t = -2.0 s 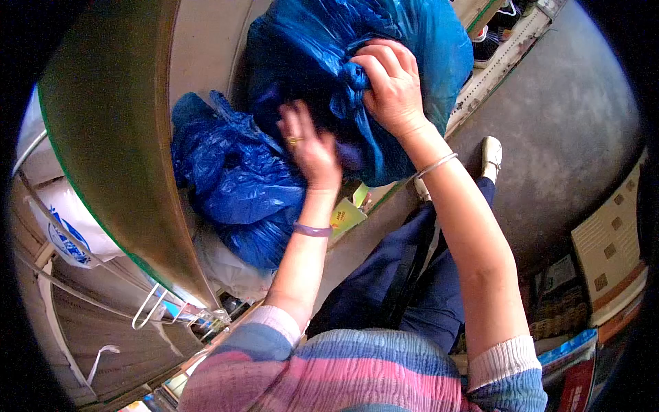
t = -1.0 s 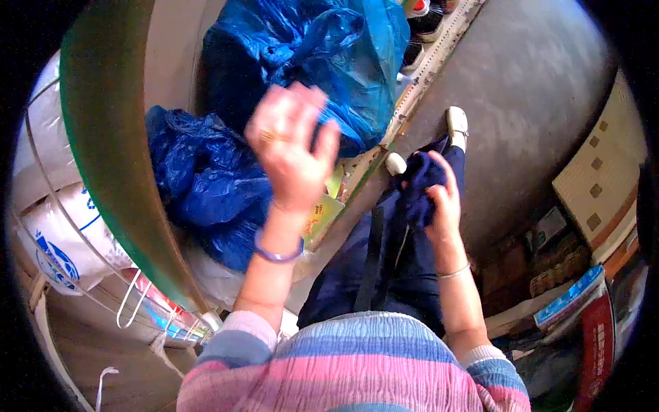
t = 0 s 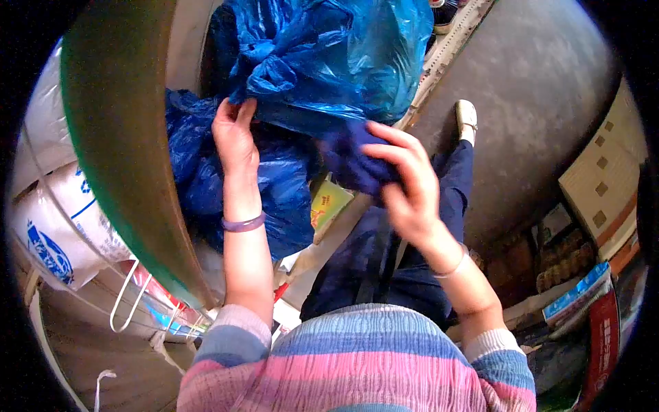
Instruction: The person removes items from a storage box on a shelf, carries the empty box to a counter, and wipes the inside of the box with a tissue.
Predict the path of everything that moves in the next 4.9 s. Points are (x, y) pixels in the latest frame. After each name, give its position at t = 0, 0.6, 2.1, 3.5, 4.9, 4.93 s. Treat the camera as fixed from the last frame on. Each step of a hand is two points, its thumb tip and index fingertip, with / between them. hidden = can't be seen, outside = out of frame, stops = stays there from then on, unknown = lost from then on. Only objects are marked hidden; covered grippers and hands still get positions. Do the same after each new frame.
dark navy cloth: (355, 157) (355, 191) (297, 146) (273, 165) (272, 223) (290, 224)
knotted teal-blue plastic bag: (324, 57) (343, 83) stops
royal blue plastic bag: (252, 185) (246, 180) (243, 189) (261, 220) (275, 204) (276, 202)
left hand: (248, 98)/(247, 95) (228, 130)/(204, 123) (191, 192)/(185, 170) (184, 174)/(172, 175) (221, 177)/(208, 166) (219, 177)/(206, 166)
right hand: (388, 177)/(369, 150) (374, 192)/(357, 176) (313, 174)/(307, 161) (305, 195)/(280, 183) (298, 246)/(289, 240) (316, 246)/(306, 240)

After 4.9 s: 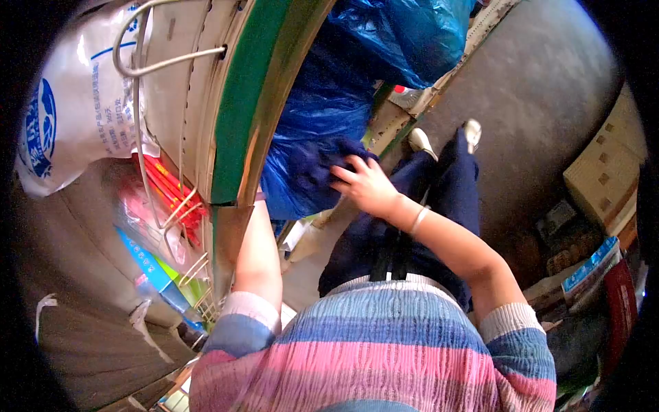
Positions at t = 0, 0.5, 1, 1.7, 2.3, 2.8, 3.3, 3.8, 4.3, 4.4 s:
dark navy cloth: (324, 162) (307, 120) (404, 115) (312, 90) (251, 82) (256, 89) (261, 96) (317, 152) (348, 250) (355, 254)
royal blue plastic bag: (314, 134) (320, 151) (306, 158) (303, 160) (302, 156) (306, 158) (311, 138) (304, 157) (308, 169) (297, 206)
left hand: (250, 110)/(236, 98) (259, 145)/(245, 129) (256, 149)/(246, 131) (261, 149)/(248, 132) (260, 146)/(248, 129) (262, 149)/(248, 132) (263, 146)/(247, 134) (261, 144)/(252, 132) (253, 154)/(241, 142) (260, 206)/(248, 189)
right hand: (351, 188)/(340, 182) (305, 166)/(273, 145) (412, 115)/(406, 87) (243, 60)/(242, 54) (238, 66)/(235, 58) (224, 100)/(220, 93) (236, 137)/(228, 129) (311, 193)/(308, 188) (371, 255)/(365, 241) (365, 269)/(357, 256)

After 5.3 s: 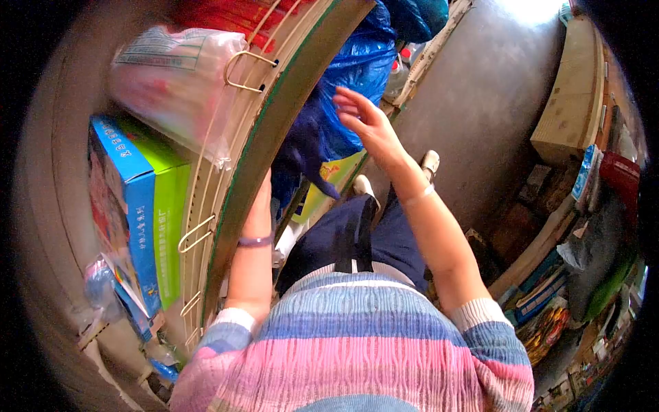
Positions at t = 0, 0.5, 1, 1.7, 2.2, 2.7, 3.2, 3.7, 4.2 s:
dark navy cloth: (307, 144) (314, 136) (293, 147) (267, 143) (283, 120) (299, 44) (277, 87) (260, 128) (375, 156)
royal blue plastic bag: (355, 82) (347, 92) (335, 98) (331, 99) (345, 87) (348, 91) (342, 89) (339, 92) (332, 103)
left hand: (280, 132)/(267, 116) (310, 120)/(298, 101) (267, 117)/(257, 104) (240, 102)/(240, 88) (262, 105)/(260, 87) (315, 45)/(310, 32) (249, 47)/(246, 31) (237, 112)/(225, 106) (359, 179)/(369, 162)
right hand: (342, 118)/(342, 92) (366, 118)/(366, 93) (345, 95)/(340, 71) (347, 87)/(343, 67) (345, 72)/(344, 59) (323, 82)/(320, 63) stops

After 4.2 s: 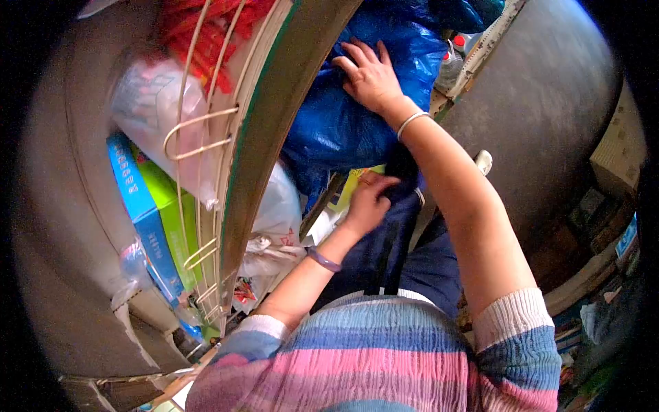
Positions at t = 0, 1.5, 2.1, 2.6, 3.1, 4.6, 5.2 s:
dark navy cloth: (402, 173) (404, 172) (363, 159) (381, 181) (317, 222) (392, 197) (245, 162)
royal blue plastic bag: (355, 108) (331, 75) (321, 70) (333, 80) (332, 87) (384, 84) (304, 183)
left hand: (381, 197)/(394, 179) (302, 142)/(302, 113) (311, 145)/(310, 115) (312, 145)/(310, 115) (313, 146)/(311, 116) (316, 151)/(313, 123) (269, 247)/(256, 232)
right hand: (347, 79)/(336, 59) (412, 172)/(410, 153) (348, 182)/(356, 158) (389, 179)/(388, 167) (313, 222)/(318, 213) (399, 185)/(387, 174) (260, 177)/(221, 131)

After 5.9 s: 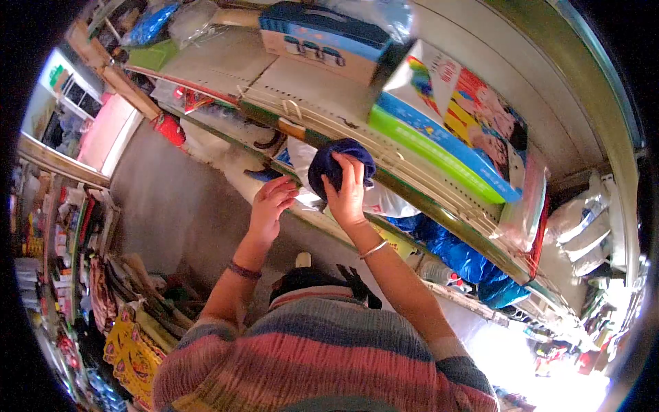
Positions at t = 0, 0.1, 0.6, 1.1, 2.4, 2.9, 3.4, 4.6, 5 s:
dark navy cloth: (338, 167) (311, 151) (225, 131) (232, 163) (349, 220) (428, 103) (424, 80) (482, 155) (488, 174)
left hand: (285, 190)/(287, 178) (263, 193)/(267, 183) (225, 201)/(230, 195) (178, 179)/(204, 151) (333, 180)/(339, 163) (381, 120)/(387, 89) (396, 113)/(397, 92) (395, 111)/(399, 90) (393, 119)/(402, 92)
right hand: (325, 178)/(335, 155) (300, 164)/(306, 140) (223, 126)/(223, 114) (274, 133)/(248, 128) (358, 237)/(347, 217) (449, 76)/(477, 53) (421, 63)/(429, 48) (497, 188)/(506, 165) (506, 203)/(529, 194)

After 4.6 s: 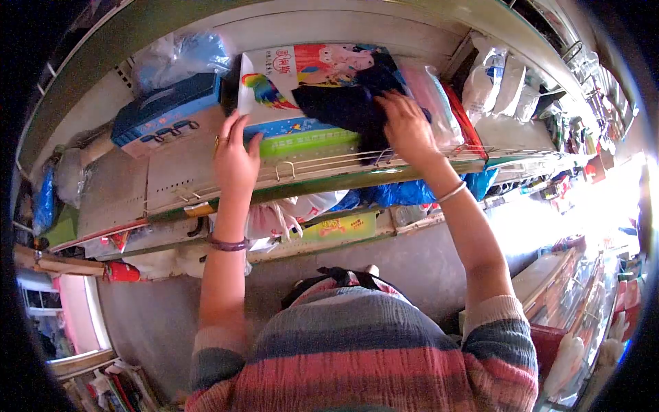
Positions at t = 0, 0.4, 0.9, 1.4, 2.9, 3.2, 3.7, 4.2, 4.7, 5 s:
dark navy cloth: (355, 106) (375, 115) (378, 121) (422, 100) (162, 176) (190, 185) (415, 175) (343, 87) (258, 118) (341, 19)
left hand: (257, 134)/(246, 116) (260, 142)/(249, 116) (260, 149)/(244, 110) (259, 146)/(244, 111) (231, 126)/(249, 116) (218, 104)/(231, 92) (377, 186)/(419, 108) (337, 128)/(401, 110) (257, 143)/(279, 107) (373, 104)/(411, 76)
right hand: (389, 122)/(381, 97) (408, 125)/(423, 101) (416, 124)/(422, 101) (442, 92)/(446, 70) (172, 199)/(158, 176) (216, 188)/(194, 169) (446, 151)/(433, 112) (596, 66)/(589, 39) unknown

